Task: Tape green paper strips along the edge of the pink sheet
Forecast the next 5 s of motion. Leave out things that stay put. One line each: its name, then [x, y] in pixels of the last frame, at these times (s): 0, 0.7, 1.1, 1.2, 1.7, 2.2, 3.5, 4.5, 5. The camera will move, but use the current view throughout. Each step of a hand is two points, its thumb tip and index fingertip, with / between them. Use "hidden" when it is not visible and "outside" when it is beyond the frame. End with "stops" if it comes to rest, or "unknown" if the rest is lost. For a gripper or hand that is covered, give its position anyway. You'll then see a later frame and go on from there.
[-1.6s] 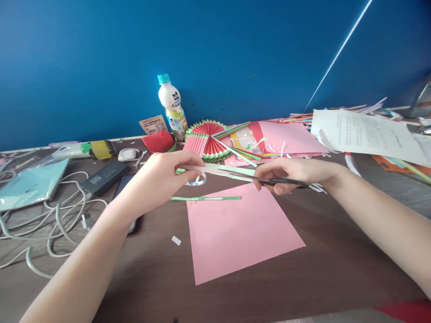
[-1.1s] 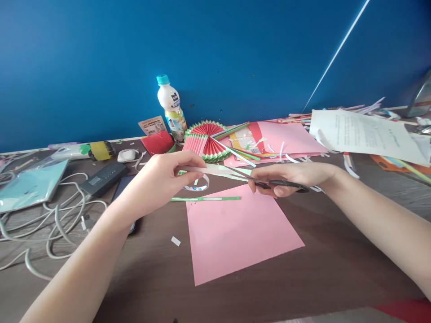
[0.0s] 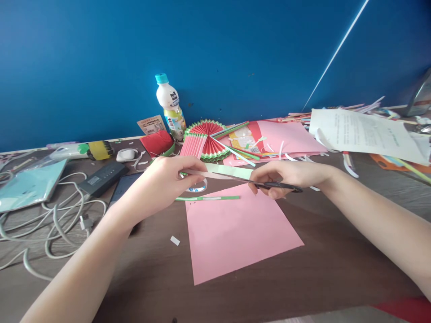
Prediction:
left hand: [201, 176]/[203, 176] [201, 176]/[203, 177] [202, 175]/[203, 175] [201, 175]/[203, 175] [203, 177]/[205, 177] [203, 177]/[205, 176] [207, 181]/[211, 182] [206, 178]/[208, 179] [205, 178]/[207, 180]
right hand: [264, 200]/[259, 197] [264, 200]/[261, 196] [263, 200]/[259, 198] [264, 200]/[259, 198] [265, 201]/[257, 200] [265, 202]/[252, 199] [274, 203]/[256, 202] [264, 202]/[257, 199] [263, 202]/[261, 198]

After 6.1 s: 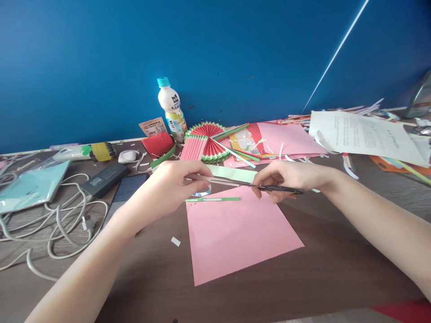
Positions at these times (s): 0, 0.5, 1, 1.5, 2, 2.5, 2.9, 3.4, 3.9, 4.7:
black-handled scissors: [255, 187] [255, 186] [254, 186] [255, 187] [257, 191] [272, 205] [282, 206] [266, 165] [262, 158] [262, 187]
roll of double-sided tape: [200, 190] [200, 190] [200, 190] [199, 191] [199, 195] [193, 195] [193, 200] [188, 208] [183, 214] [193, 210]
left hand: [206, 182]/[208, 182] [206, 182]/[208, 182] [206, 182]/[208, 182] [205, 182]/[208, 182] [206, 188]/[209, 188] [199, 186]/[203, 188] [202, 192]/[208, 197] [199, 199]/[203, 206] [195, 205]/[201, 210] [199, 203]/[205, 207]
right hand: [266, 206]/[262, 200] [267, 206]/[262, 200] [266, 205]/[263, 199] [266, 206]/[261, 201] [266, 209]/[267, 206] [282, 224]/[284, 220] [301, 227]/[290, 224] [269, 179]/[259, 175] [271, 164]/[262, 156] [271, 197]/[257, 193]

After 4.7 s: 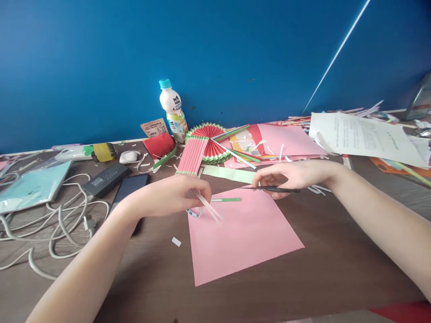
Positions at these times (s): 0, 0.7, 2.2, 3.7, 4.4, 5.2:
black-handled scissors: [263, 188] [262, 207] [262, 214] [267, 190] [253, 164] [253, 164]
roll of double-sided tape: [194, 210] [199, 215] [202, 220] [179, 193] [199, 199] [193, 175]
thin white piece of tape: hidden [216, 217] [222, 228] [202, 183] [222, 190] [236, 170]
left hand: [200, 203]/[206, 208] [201, 208]/[211, 212] [201, 211]/[215, 222] [186, 185]/[193, 185] [208, 192]/[210, 190] [199, 168]/[203, 161]
right hand: [271, 198]/[257, 193] [281, 218]/[261, 212] [280, 223]/[261, 221] [278, 196]/[266, 198] [241, 188]/[240, 193] [244, 175]/[245, 182]

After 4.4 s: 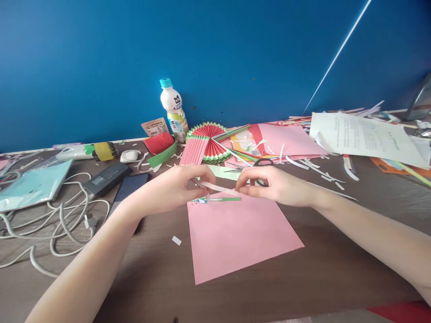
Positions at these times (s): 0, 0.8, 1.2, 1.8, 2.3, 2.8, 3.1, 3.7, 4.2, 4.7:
roll of double-sided tape: [199, 197] [194, 174] [186, 179] [192, 175] [192, 176] [191, 186] [159, 188] [170, 185] stops
narrow green paper strip: [209, 199] [209, 199] [209, 199] [209, 199] [209, 199] [209, 199] [209, 199] [209, 199] [226, 199] [231, 200]
thin white piece of tape: [222, 189] [236, 169] [237, 172] [237, 173] [237, 172] [237, 172] [237, 172] [234, 194] [233, 199] [234, 199]
left hand: [208, 191]/[211, 189] [200, 167]/[203, 160] [190, 159]/[195, 157] [189, 154]/[198, 143] [200, 166]/[207, 154] [190, 192]/[203, 177] [169, 187]/[181, 168] [170, 193]/[180, 181] [224, 192]/[231, 196] [224, 196]/[233, 198]
right hand: [241, 188]/[240, 192] [245, 174]/[245, 181] [241, 176]/[242, 181] [241, 176]/[243, 181] [241, 174]/[243, 180] [242, 176]/[243, 181] [241, 177]/[242, 182] [237, 197]/[238, 201] [241, 199]/[245, 203] [242, 199]/[247, 205]

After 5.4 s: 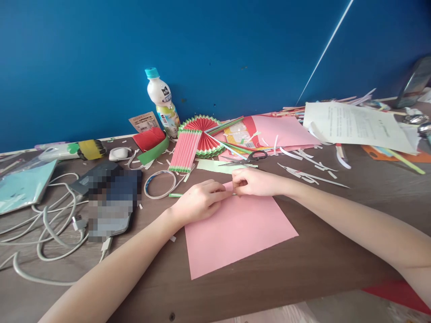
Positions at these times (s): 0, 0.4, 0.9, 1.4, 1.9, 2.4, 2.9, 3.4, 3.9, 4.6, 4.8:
narrow green paper strip: [176, 195] [176, 195] [176, 194] [178, 194] [177, 194] [181, 191] [213, 189] [214, 189] [214, 189] [202, 193] [199, 194]
wide pale green paper strip: [223, 167] [223, 167] [223, 167] [227, 176] [226, 176] [223, 170] [234, 170] stops
left hand: [218, 197]/[232, 197] [219, 198]/[231, 199] [221, 198]/[231, 199] [219, 198]/[231, 199] [218, 197]/[231, 199] [221, 192]/[231, 190] [202, 189]/[206, 190] [193, 193]/[193, 194] [190, 194]/[193, 193] [232, 203]/[237, 185] [231, 202]/[237, 186]
right hand: [239, 191]/[242, 198] [240, 192]/[246, 194] [241, 192]/[248, 189] [243, 192]/[256, 193] [236, 189]/[253, 186] [234, 177]/[236, 180] [238, 179]/[242, 182] [239, 180]/[243, 182] [240, 180]/[246, 181] [238, 179]/[243, 177] [244, 156]/[245, 157]

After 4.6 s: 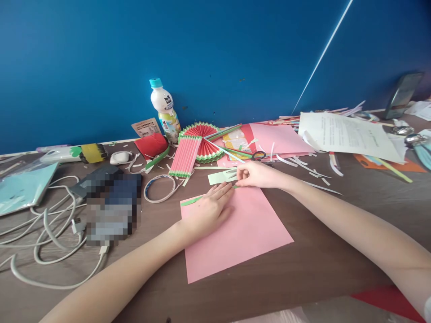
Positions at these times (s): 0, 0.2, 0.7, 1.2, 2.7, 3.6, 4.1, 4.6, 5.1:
right hand: [236, 185]/[241, 183] [242, 163]/[243, 163] [238, 150]/[238, 147] [238, 149]/[239, 147] [242, 149]/[240, 148] [243, 148]/[240, 148] [242, 148]/[243, 147] [243, 144]/[242, 141] [240, 148]/[235, 145]

